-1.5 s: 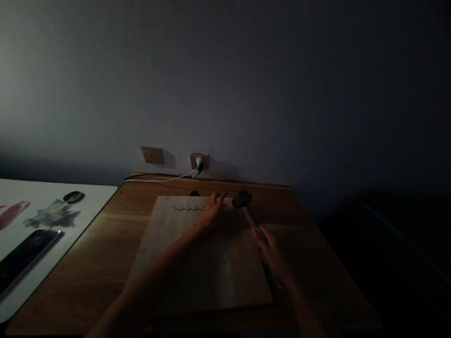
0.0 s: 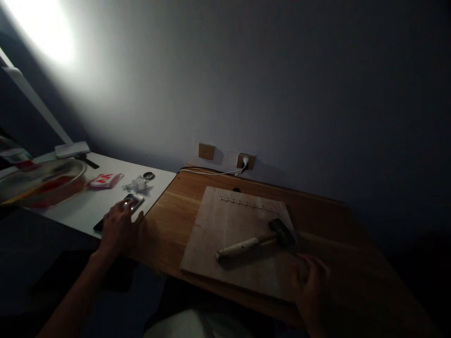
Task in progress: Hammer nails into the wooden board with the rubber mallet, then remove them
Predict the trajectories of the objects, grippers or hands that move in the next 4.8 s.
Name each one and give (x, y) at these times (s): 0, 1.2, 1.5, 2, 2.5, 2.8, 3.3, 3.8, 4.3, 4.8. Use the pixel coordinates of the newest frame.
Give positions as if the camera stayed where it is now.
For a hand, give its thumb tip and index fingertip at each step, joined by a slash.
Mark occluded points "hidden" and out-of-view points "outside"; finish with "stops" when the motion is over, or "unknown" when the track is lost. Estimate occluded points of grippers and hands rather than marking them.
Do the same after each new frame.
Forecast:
right hand: (294, 262)/(295, 257) (292, 264)/(294, 260) (290, 263)/(293, 258) (277, 263)/(275, 255) (278, 266)/(278, 257) (268, 267)/(279, 242) (258, 270)/(264, 245) (279, 271)/(270, 264) (267, 269)/(275, 243) (263, 269)/(265, 245)

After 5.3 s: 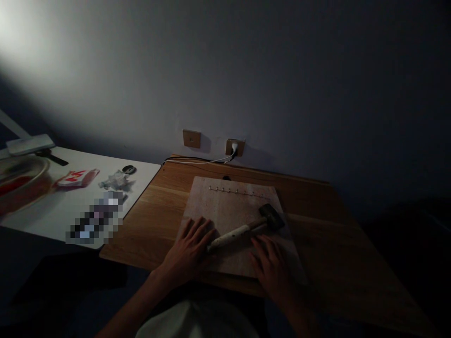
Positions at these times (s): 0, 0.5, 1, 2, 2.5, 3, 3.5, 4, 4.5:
rubber mallet with white grip: (250, 228) (250, 228) (290, 231) (333, 237) (270, 231) (249, 231) stops
square wooden board: (235, 223) (234, 222) (269, 223) (308, 228) (251, 223) (232, 225) stops
small metal nail: (210, 188) (210, 188) (242, 188) (277, 192) (225, 189) (208, 190) stops
small metal nail: (216, 189) (216, 189) (248, 189) (284, 193) (233, 190) (215, 191) stops
small metal nail: (223, 190) (223, 190) (254, 189) (290, 194) (239, 191) (221, 192) stops
small metal nail: (230, 191) (230, 191) (261, 190) (298, 195) (248, 192) (228, 193) stops
small metal nail: (237, 192) (237, 192) (268, 191) (305, 197) (256, 194) (237, 194) (233, 192) stops
small metal nail: (245, 192) (245, 192) (275, 193) (314, 198) (266, 195) (245, 195) (240, 192) stops
small metal nail: (254, 194) (254, 194) (284, 195) (323, 200) (276, 197) (254, 197) (248, 193) stops
small metal nail: (263, 196) (263, 196) (292, 196) (326, 202) (282, 199) (263, 199) stops
left hand: (213, 257)/(218, 232) (205, 251)/(210, 228) (237, 260)/(250, 237) (275, 255)/(287, 235) (212, 242)/(224, 228) (195, 236)/(203, 227) (205, 192)/(209, 187) (118, 205)/(109, 192) (123, 202)/(113, 188)
right hand: (250, 252)/(248, 239) (248, 253)/(250, 237) (294, 251)/(293, 236) (374, 265)/(380, 260) (298, 271)/(298, 250) (287, 266)/(285, 252) (269, 195)/(268, 196) (265, 195)/(266, 191) (263, 195)/(262, 193)

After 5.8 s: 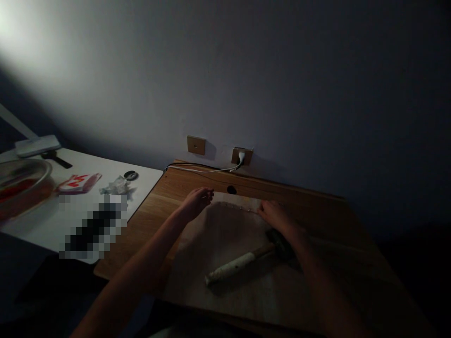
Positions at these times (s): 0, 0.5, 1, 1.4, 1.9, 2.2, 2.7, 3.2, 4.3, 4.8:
rubber mallet with white grip: (255, 255) (255, 255) (255, 255) (255, 255) (255, 255) (255, 255) (255, 255) (255, 255) (255, 255) (215, 237)
square wooden board: (237, 249) (237, 249) (237, 249) (237, 249) (237, 249) (237, 249) (237, 249) (237, 249) (238, 248) (207, 232)
left hand: (212, 186)/(214, 191) (221, 201)/(220, 203) (221, 203)/(220, 206) (229, 204)/(226, 205) (228, 197)/(228, 203) (220, 193)/(223, 202) (239, 201)/(235, 203) (240, 212)/(242, 215) (182, 245)/(188, 234) (159, 234)/(160, 221)
right hand: (259, 209)/(260, 213) (286, 200)/(280, 209) (250, 209)/(249, 210) (272, 198)/(267, 205) (242, 207)/(243, 207) (265, 194)/(261, 200) (263, 207)/(265, 216) (237, 212)/(229, 214) (295, 267)/(296, 259) (258, 261)/(258, 247)

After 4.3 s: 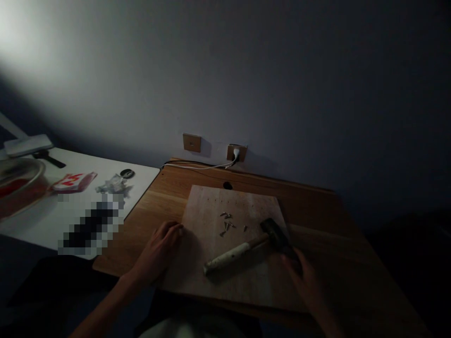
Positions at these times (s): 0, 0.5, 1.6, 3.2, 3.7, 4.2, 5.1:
rubber mallet with white grip: (250, 245) (212, 230) (223, 233) (142, 216) (175, 206) (178, 209) (194, 208)
square wooden board: (234, 240) (203, 228) (237, 246) stops
left hand: (180, 238)/(185, 228) (157, 229)/(157, 216) (176, 238)/(174, 222) (145, 237)/(145, 238) (167, 222)/(164, 228) (169, 224)/(168, 228) (186, 221)/(179, 223)
right hand: (287, 255)/(288, 248) (253, 250)/(253, 238) (265, 260)/(261, 251) (232, 237)/(223, 233) (220, 215)/(212, 215) (217, 201)/(212, 200) (229, 203)/(224, 194)

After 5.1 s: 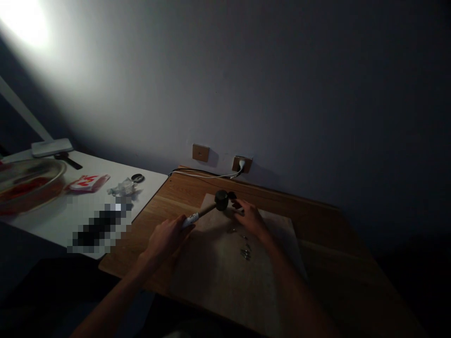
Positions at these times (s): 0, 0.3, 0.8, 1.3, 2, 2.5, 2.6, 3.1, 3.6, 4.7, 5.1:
left hand: (192, 227)/(185, 229) (188, 225)/(182, 229) (185, 232)/(180, 237) (186, 233)/(182, 236) (189, 230)/(184, 233) (195, 224)/(189, 224) (193, 223)/(187, 226) (188, 230)/(183, 236) (186, 231)/(183, 235) (198, 229)/(193, 231) (196, 231)/(191, 236)
right hand: (234, 212)/(229, 203) (231, 230)/(223, 227) (232, 232)/(226, 235) (230, 211)/(226, 210) (228, 211)/(224, 202) (236, 230)/(230, 223) (234, 236)/(225, 232) (238, 214)/(230, 208) (236, 213)/(227, 204) (248, 229)/(241, 224) (243, 216)/(235, 209)

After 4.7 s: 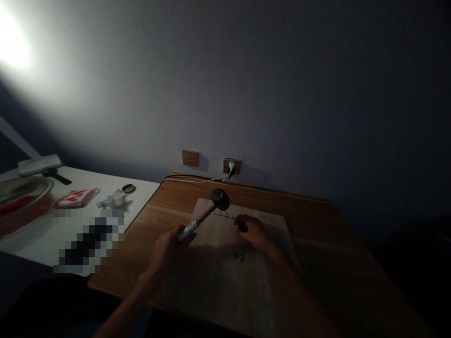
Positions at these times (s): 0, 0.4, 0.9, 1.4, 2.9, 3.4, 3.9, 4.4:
rubber mallet with white grip: (199, 221) (195, 223) (195, 223) (213, 222) (207, 221) (220, 223) (209, 221) (210, 222)
left hand: (191, 235)/(186, 238) (188, 237)/(183, 244) (187, 239)/(183, 243) (202, 234)/(197, 234) (198, 234)/(195, 238) (212, 235)/(206, 237) (202, 236)/(198, 239) (202, 238)/(200, 240)
right hand: (241, 230)/(233, 226) (236, 218)/(228, 211) (234, 215)/(227, 206) (249, 226)/(245, 212) (240, 219)/(237, 211) (259, 225)/(258, 213) (241, 255)/(233, 257) (255, 231)/(247, 223)

